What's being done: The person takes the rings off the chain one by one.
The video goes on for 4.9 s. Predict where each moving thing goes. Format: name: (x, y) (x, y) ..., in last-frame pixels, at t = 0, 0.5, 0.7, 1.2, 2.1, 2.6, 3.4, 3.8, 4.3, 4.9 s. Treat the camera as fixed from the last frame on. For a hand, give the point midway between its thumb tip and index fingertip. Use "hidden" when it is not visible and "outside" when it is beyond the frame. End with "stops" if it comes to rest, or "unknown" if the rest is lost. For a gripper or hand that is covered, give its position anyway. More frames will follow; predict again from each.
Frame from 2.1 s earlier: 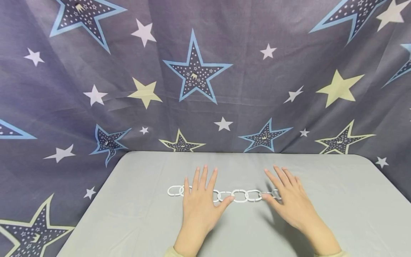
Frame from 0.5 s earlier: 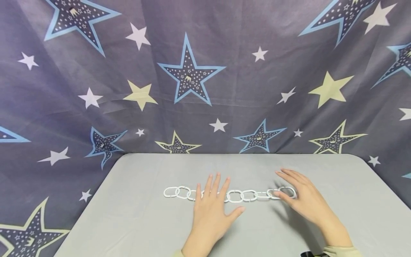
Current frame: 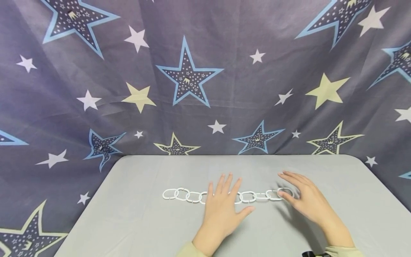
white plastic ring: (284, 193) (284, 193) (284, 193) (284, 193) (284, 193) (284, 193) (291, 191) (287, 189) (282, 186) (280, 184)
left hand: (243, 191) (255, 188) (258, 186) (263, 189) (265, 184) (267, 187) (268, 190) (265, 188) stops
right hand: (273, 183) (277, 184) (278, 184) (280, 185) (282, 188) (284, 190) (283, 193) (284, 193) (284, 193) (280, 189)

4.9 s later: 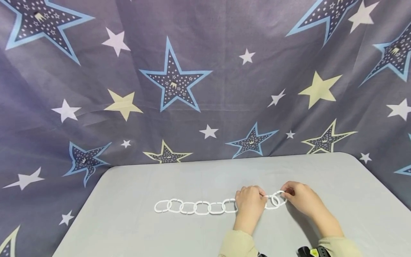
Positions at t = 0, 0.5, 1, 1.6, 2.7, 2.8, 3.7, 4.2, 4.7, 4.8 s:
right hand: (277, 192) (276, 191) (276, 188) (273, 187) stops

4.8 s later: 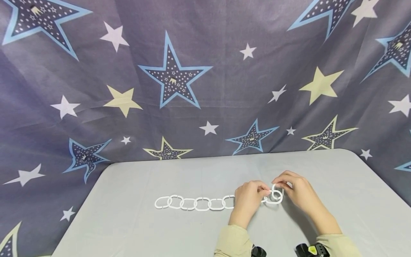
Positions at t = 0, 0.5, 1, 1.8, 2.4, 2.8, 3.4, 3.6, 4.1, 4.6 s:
white plastic ring: (277, 192) (279, 191) (280, 189) (284, 182) (287, 179) (290, 177) (288, 175) (287, 173) stops
right hand: (271, 183) (272, 183) (273, 180) (280, 173) (286, 171) (291, 170) (289, 169) (289, 167) (286, 169) (285, 169)

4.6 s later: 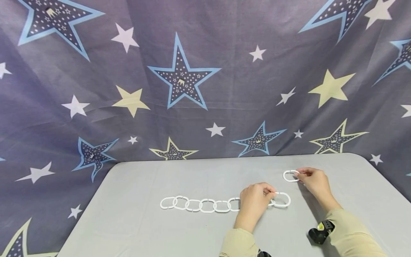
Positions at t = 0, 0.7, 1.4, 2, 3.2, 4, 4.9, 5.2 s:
white plastic ring: (280, 200) (280, 199) (280, 197) (277, 194) (273, 188) (271, 187) (268, 188) (265, 188)
left hand: (272, 192) (272, 192) (271, 192) (267, 189) (263, 182) (262, 182) (258, 182) (257, 182)
right hand: (292, 173) (291, 173) (292, 176) (281, 190) (258, 197) stops

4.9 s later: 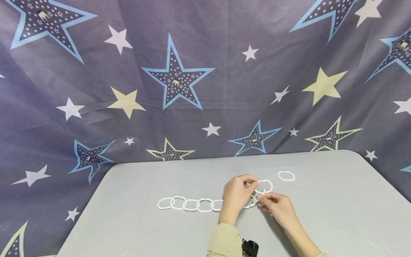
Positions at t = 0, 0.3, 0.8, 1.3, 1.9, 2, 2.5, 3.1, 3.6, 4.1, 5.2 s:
white plastic ring: (264, 186) (261, 186) (258, 188) (255, 189) (251, 191) (250, 191) (247, 194) (245, 197) stops
white plastic ring chain: (218, 206) (217, 206) (217, 206) (217, 206) (213, 205) (212, 205) (206, 205) stops
left hand: (254, 180) (253, 180) (251, 180) (249, 180) (245, 181) (243, 181) (240, 183) (240, 187) (241, 188) stops

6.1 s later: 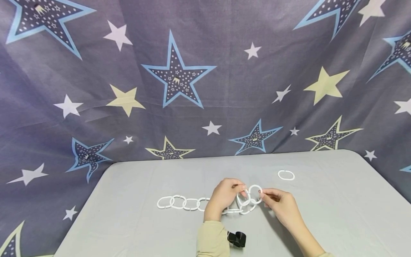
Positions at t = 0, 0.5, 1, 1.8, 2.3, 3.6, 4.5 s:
white plastic ring: (243, 197) (243, 193) (248, 186) (255, 182) (260, 175) (264, 176) (264, 176)
white plastic ring chain: (205, 204) (206, 204) (209, 206) (206, 202) (194, 204) (191, 203) (202, 203)
left hand: (242, 187) (240, 181) (244, 174) (250, 172) (252, 169) (250, 165) (245, 194)

